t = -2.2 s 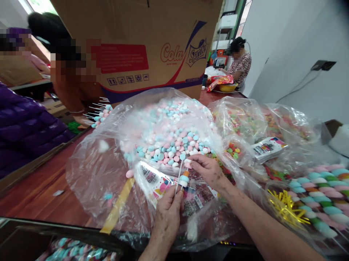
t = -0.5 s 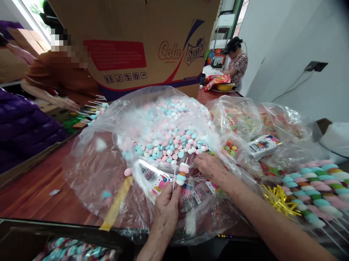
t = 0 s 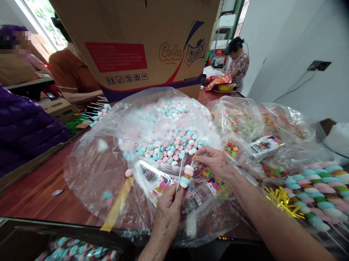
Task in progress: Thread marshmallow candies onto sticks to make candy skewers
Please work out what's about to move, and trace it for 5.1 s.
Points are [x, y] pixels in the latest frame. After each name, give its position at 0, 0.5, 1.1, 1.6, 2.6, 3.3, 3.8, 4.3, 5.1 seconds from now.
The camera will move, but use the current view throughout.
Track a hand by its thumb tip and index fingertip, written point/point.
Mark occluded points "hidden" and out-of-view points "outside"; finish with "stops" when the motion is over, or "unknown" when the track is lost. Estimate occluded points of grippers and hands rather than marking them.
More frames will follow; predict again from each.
candy skewer with pastel marshmallows: [186, 178] [186, 178] [186, 179] [186, 178] [185, 178] [182, 178] [183, 179] [182, 178] [178, 176]
thin white skewer stick: [179, 176] [179, 177] [179, 177] [180, 177] [178, 176] [174, 178] [175, 177] [173, 180] [170, 177]
yellow-green gummy ring: [195, 158] [192, 162] [192, 162] [192, 162] [189, 163] [185, 164] [187, 164] [186, 163] [181, 162]
right hand: [196, 157]/[196, 156] [196, 162]/[190, 159] [194, 161]/[191, 159] [195, 161]/[191, 159] [193, 165]/[186, 162] [195, 150]/[190, 147] [184, 158]/[181, 156] [190, 164]/[184, 162] [192, 159]/[187, 157]

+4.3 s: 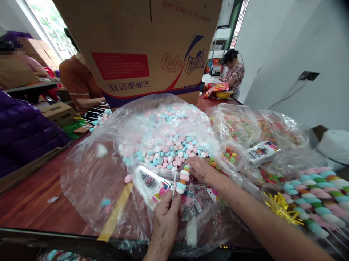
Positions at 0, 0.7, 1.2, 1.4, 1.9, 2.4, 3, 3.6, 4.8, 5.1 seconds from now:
blue and white marshmallow pair: hidden hidden hidden hidden [192, 160] [190, 161] [189, 163] [186, 162] [184, 166] [182, 170]
right hand: [190, 169]/[184, 168] [192, 165]/[188, 162] [189, 170]/[185, 170] [189, 169]/[184, 169] [192, 160]/[190, 157] [191, 161]/[190, 159] [190, 163]/[185, 161] [190, 163]/[183, 156] [186, 166]/[177, 163] [186, 169]/[177, 166]

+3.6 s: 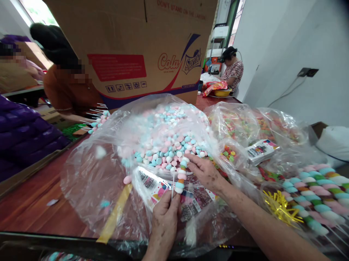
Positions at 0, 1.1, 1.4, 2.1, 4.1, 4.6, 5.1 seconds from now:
candy skewer with pastel marshmallows: [181, 182] [180, 183] [178, 184] [179, 182] [264, 154] outside hidden
blue and white marshmallow pair: [184, 162] [182, 166] [180, 170] [182, 166] [267, 135] outside hidden
right hand: [188, 163]/[182, 156] [184, 166]/[176, 163] [184, 169]/[175, 166] [185, 174]/[188, 149] [262, 147]/[258, 133] outside/[343, 159] unknown

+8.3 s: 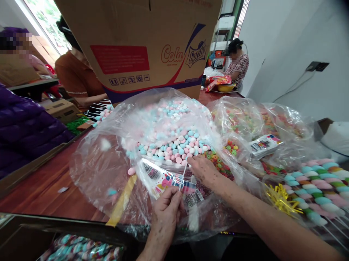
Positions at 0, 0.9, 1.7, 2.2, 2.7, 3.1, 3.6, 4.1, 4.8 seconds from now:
pink and white marshmallow pair: hidden [195, 156] [192, 160] [191, 161] [184, 173] [183, 179] stops
right hand: [193, 166]/[188, 164] [196, 156]/[199, 154] [192, 161]/[195, 157] [191, 165]/[190, 161] [187, 177]/[183, 175] [208, 155]/[205, 157] [208, 166]/[207, 170] [213, 160]/[213, 165] [209, 165]/[208, 165]

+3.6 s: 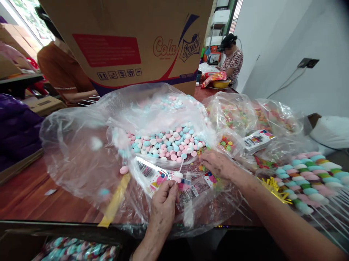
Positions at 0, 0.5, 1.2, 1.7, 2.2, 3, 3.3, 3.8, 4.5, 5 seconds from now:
thin white skewer stick: [179, 173] [179, 174] [181, 175] [186, 176] [185, 176] [187, 177] [185, 174] stops
pink and white marshmallow pair: [177, 177] [177, 177] [179, 178] [183, 180] [183, 179] [184, 181] [182, 178] stops
green gummy ring: hidden hidden hidden [194, 161] [192, 162] [192, 165] [186, 172] stops
left hand: [177, 184]/[177, 194] [177, 184]/[177, 194] [178, 186]/[179, 198] [181, 188]/[182, 198] [181, 187]/[183, 196] [183, 188]/[186, 193] [181, 187]/[183, 196] stops
right hand: [202, 163]/[201, 167] [206, 157]/[207, 161] [203, 162]/[202, 162] [195, 161]/[195, 160] [193, 164]/[192, 164] [193, 161]/[194, 162] [198, 156]/[192, 156] [208, 161]/[205, 162] [205, 158]/[206, 161] [206, 154]/[205, 155]

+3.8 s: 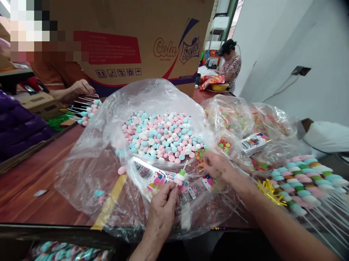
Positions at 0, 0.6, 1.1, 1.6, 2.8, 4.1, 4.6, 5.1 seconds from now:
right hand: [206, 163]/[204, 164] [203, 159]/[204, 162] [204, 155]/[204, 156] unknown

